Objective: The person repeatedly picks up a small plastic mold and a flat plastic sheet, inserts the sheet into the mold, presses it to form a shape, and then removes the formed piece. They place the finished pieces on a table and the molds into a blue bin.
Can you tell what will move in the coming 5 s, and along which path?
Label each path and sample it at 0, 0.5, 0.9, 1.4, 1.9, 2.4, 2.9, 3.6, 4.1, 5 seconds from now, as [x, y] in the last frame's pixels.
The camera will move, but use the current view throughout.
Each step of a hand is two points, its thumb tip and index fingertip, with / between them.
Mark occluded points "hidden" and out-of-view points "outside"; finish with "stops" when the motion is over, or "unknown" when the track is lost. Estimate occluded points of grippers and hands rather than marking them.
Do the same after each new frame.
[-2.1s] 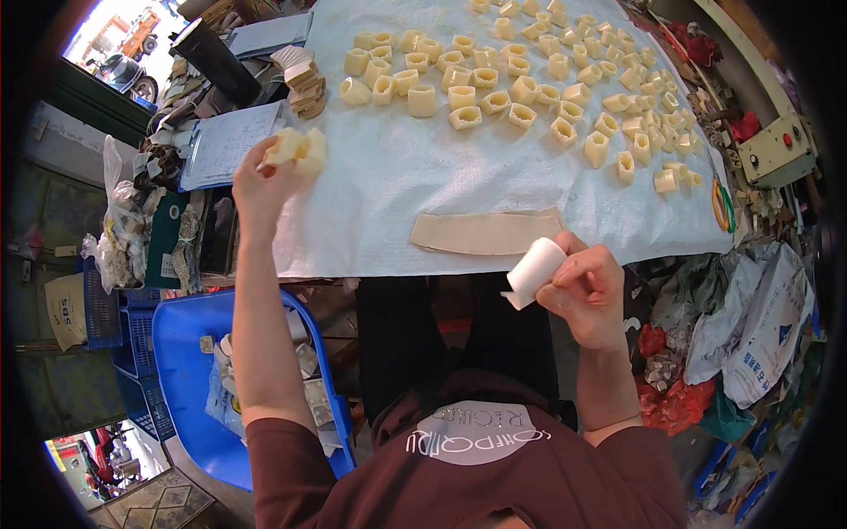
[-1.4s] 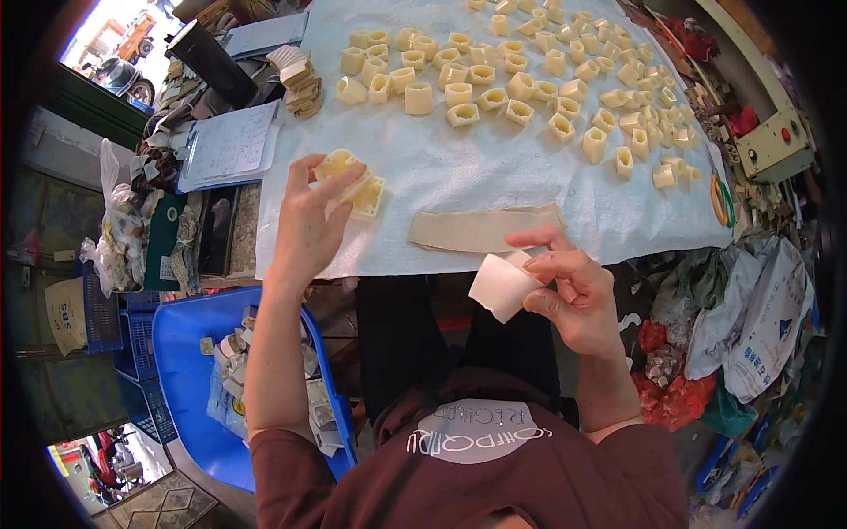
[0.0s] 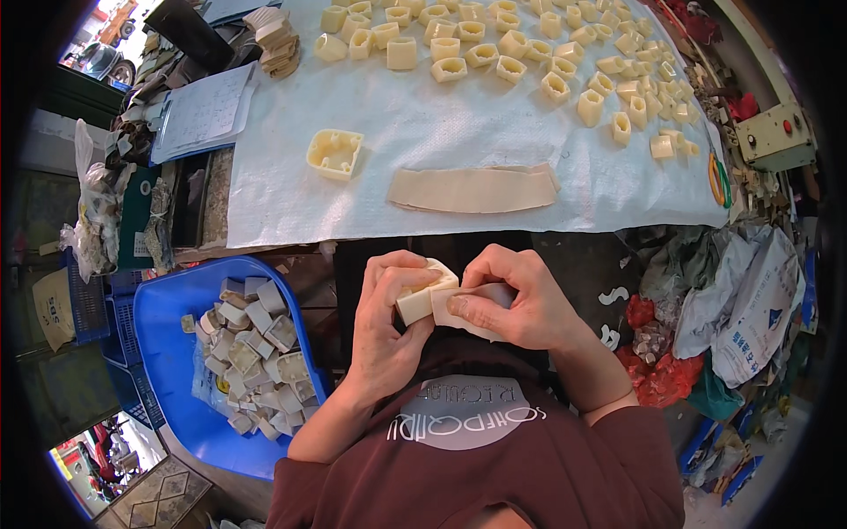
cream plastic heel-shaped mold: [425, 292] [431, 295] [409, 280] [431, 294] [419, 295] [429, 318] [454, 317] [447, 300] [443, 285] [454, 300]
beige flexible sheet strip: [467, 308] [483, 302] [454, 288] [498, 280] [495, 283] [489, 282] [507, 267] [511, 270] [501, 273] [491, 300]
left hand: [431, 318]/[432, 278] [432, 323]/[440, 281] [437, 303]/[426, 271] [448, 340]/[439, 309] [430, 345]/[419, 314] [437, 373]/[429, 344] [462, 375]/[446, 341] [462, 340]/[442, 313] [478, 321]/[439, 270] [465, 348]/[458, 296]
right hand: [453, 309]/[470, 293] [454, 307]/[473, 290] [460, 341]/[486, 298] [496, 305]/[470, 240] [504, 280]/[489, 251] [485, 271]/[473, 255] [485, 270]/[465, 257] [497, 277]/[491, 265] [502, 274]/[490, 269] [485, 279]/[503, 268]

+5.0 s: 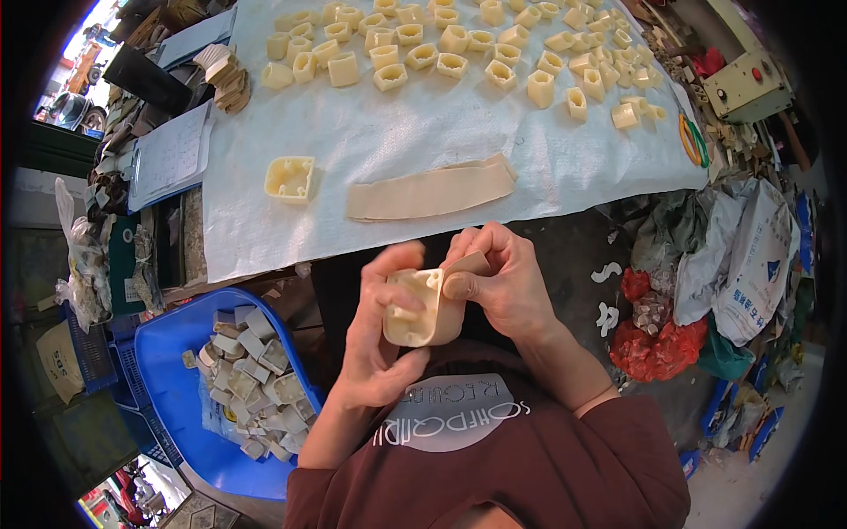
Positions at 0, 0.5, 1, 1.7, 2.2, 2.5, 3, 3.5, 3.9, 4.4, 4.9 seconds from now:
cream plastic heel-shaped mold: [416, 307] [414, 285] [420, 297] [445, 322] [436, 279] [429, 267] [415, 272] [409, 277] [412, 300] [425, 301] [403, 283]
beige flexible sheet strip: [453, 302] [440, 303] [430, 286] [452, 342] [433, 284] [423, 271] [413, 274] [409, 279] [412, 300] [425, 301] [403, 283]
left hand: [435, 352]/[417, 302] [443, 315]/[408, 272] [447, 315]/[418, 251] [475, 350]/[443, 302] [445, 352]/[398, 219] [449, 313]/[388, 224] [404, 298]/[396, 222] [388, 279]/[395, 222] [404, 276]/[411, 231] [380, 248]/[408, 216] [381, 258]/[383, 220]
right hand: [443, 281]/[462, 267] [455, 276]/[459, 268] [450, 309]/[455, 291] [475, 340]/[413, 257] [458, 332]/[404, 234] [439, 275]/[408, 219] [413, 323]/[410, 224] [405, 334]/[404, 236] [424, 343]/[400, 259] [416, 262]/[411, 264] [445, 281]/[405, 234]

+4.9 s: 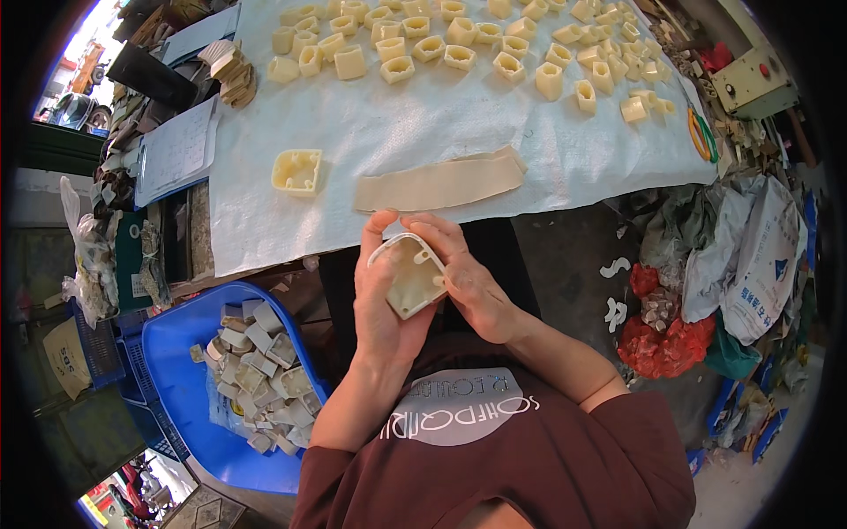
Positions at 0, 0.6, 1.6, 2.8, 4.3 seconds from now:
cream plastic heel-shaped mold: [412, 275] [412, 264] [424, 264] [387, 290] hidden
beige flexible sheet strip: [412, 275] [414, 267] [424, 264] [389, 292] hidden
left hand: [389, 250]/[392, 212] [389, 276]/[375, 215] [426, 268]/[407, 226] [416, 296]/[341, 233] [394, 255]/[393, 223]
right hand: [454, 273]/[414, 226] [412, 299]/[410, 237] [443, 277]/[427, 225] [431, 287]/[419, 242] [418, 200]/[420, 193]

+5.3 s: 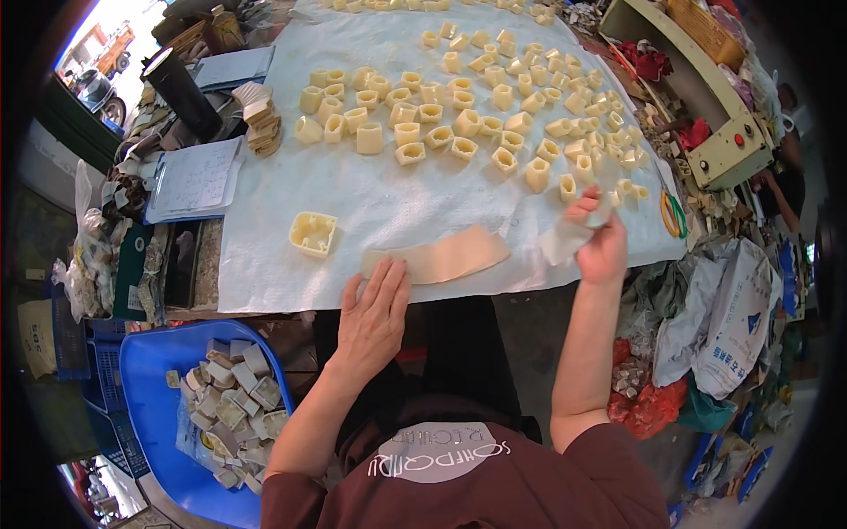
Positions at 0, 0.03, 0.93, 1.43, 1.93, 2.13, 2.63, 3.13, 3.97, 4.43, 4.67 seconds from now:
cream plastic heel-shaped mold: [314, 233] [314, 233] [314, 233] [255, 226] [387, 344] [394, 352] [399, 353] [388, 343] [395, 360] [410, 352] [412, 331]
beige flexible sheet strip: [577, 227] [585, 229] [422, 327] [445, 327] [437, 357] [437, 362] [441, 355] [426, 331] [445, 339] [460, 320] [470, 315]
left hand: [394, 310]/[405, 275] [395, 309]/[406, 275] [390, 307]/[389, 284] [245, 235]/[234, 212] [398, 361]/[393, 328] [401, 371]/[399, 337] [404, 371]/[407, 336] [407, 361]/[400, 334] [404, 405]/[398, 378] [421, 398]/[412, 373] [425, 371]/[399, 350]
right hand: [604, 199]/[593, 191] [617, 201]/[608, 193] [430, 326]/[434, 313] [452, 336]/[455, 320] [425, 355]/[435, 345] [423, 363]/[432, 351] [423, 357]/[437, 350] [429, 357]/[451, 314] [448, 336]/[437, 323] [439, 333]/[424, 311] [454, 329]/[443, 304]

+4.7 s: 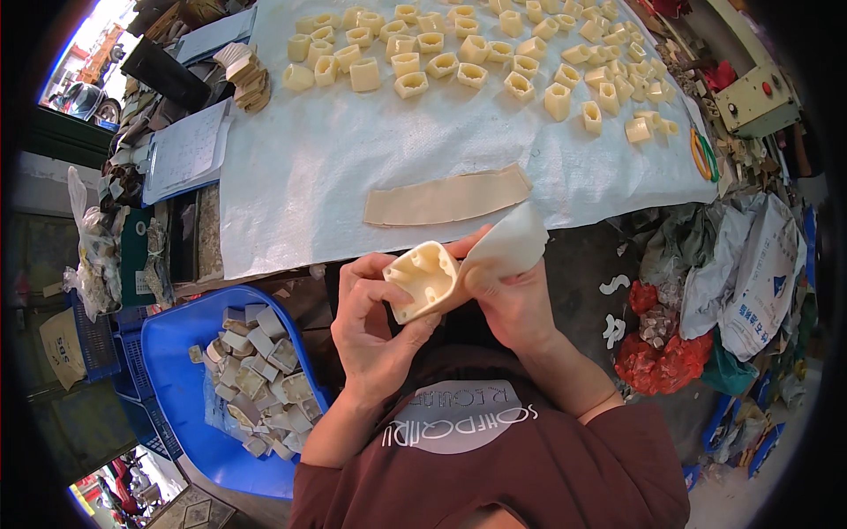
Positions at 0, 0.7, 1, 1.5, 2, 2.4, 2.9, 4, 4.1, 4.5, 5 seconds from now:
cream plastic heel-shaped mold: [422, 280] [415, 288] [423, 308] [437, 300] [507, 266] [449, 270] [437, 297] [461, 306] [469, 319] [455, 314] [442, 281]
beige flexible sheet strip: [490, 258] [479, 268] [465, 295] [472, 285] [508, 273] [480, 284] [451, 329] [456, 329] [461, 344] [449, 335] [435, 284]
left hand: [441, 325]/[410, 303] [470, 314]/[403, 258] [455, 350]/[417, 289] [470, 370]/[406, 267] [478, 350]/[416, 241] [499, 340]/[416, 251] [462, 336]/[414, 262] [476, 328]/[438, 284] [476, 339]/[449, 297] [465, 356]/[432, 272] [465, 339]/[397, 233]
right hand: [471, 275]/[458, 246] [456, 287]/[452, 266] [467, 290]/[461, 285] [474, 281]/[481, 269] [509, 229]/[478, 229] [475, 283]/[510, 263] [448, 338]/[478, 327] [485, 334]/[444, 239] [497, 350]/[434, 252] [504, 302]/[437, 237] [442, 316]/[420, 236]

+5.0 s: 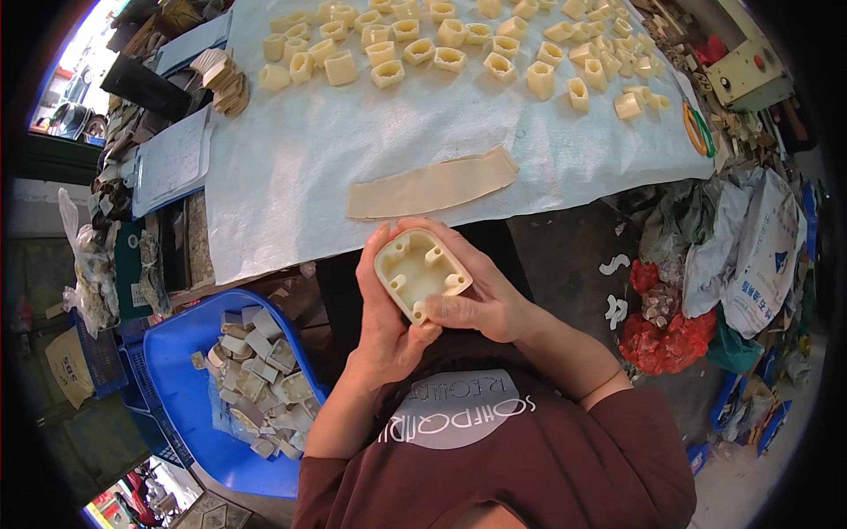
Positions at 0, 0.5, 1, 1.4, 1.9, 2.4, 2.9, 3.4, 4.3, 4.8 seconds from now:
cream plastic heel-shaped mold: [421, 274] [401, 277] [400, 280] [402, 302] [417, 307] [396, 283] [404, 255] [417, 247] [430, 307] [395, 273]
beige flexible sheet strip: [418, 276] [401, 277] [400, 280] [402, 302] [417, 307] [396, 283] [404, 255] [417, 247] [430, 307] [395, 273]
left hand: [452, 332]/[379, 227] [404, 309]/[384, 232] [377, 279]/[390, 234] [376, 262]/[404, 237] [374, 266]/[400, 228] [369, 261]/[380, 223] [397, 273]/[376, 220] [416, 277]/[400, 221] [433, 316]/[436, 247] [398, 267]/[396, 242]
right hand: [427, 310]/[401, 228] [415, 292]/[398, 234] [397, 331]/[399, 237] [411, 359]/[391, 259] [411, 264]/[399, 276] [430, 280]/[397, 241] [434, 295]/[392, 233] [433, 268]/[425, 211] [415, 279]/[407, 284] [407, 286]/[377, 241]

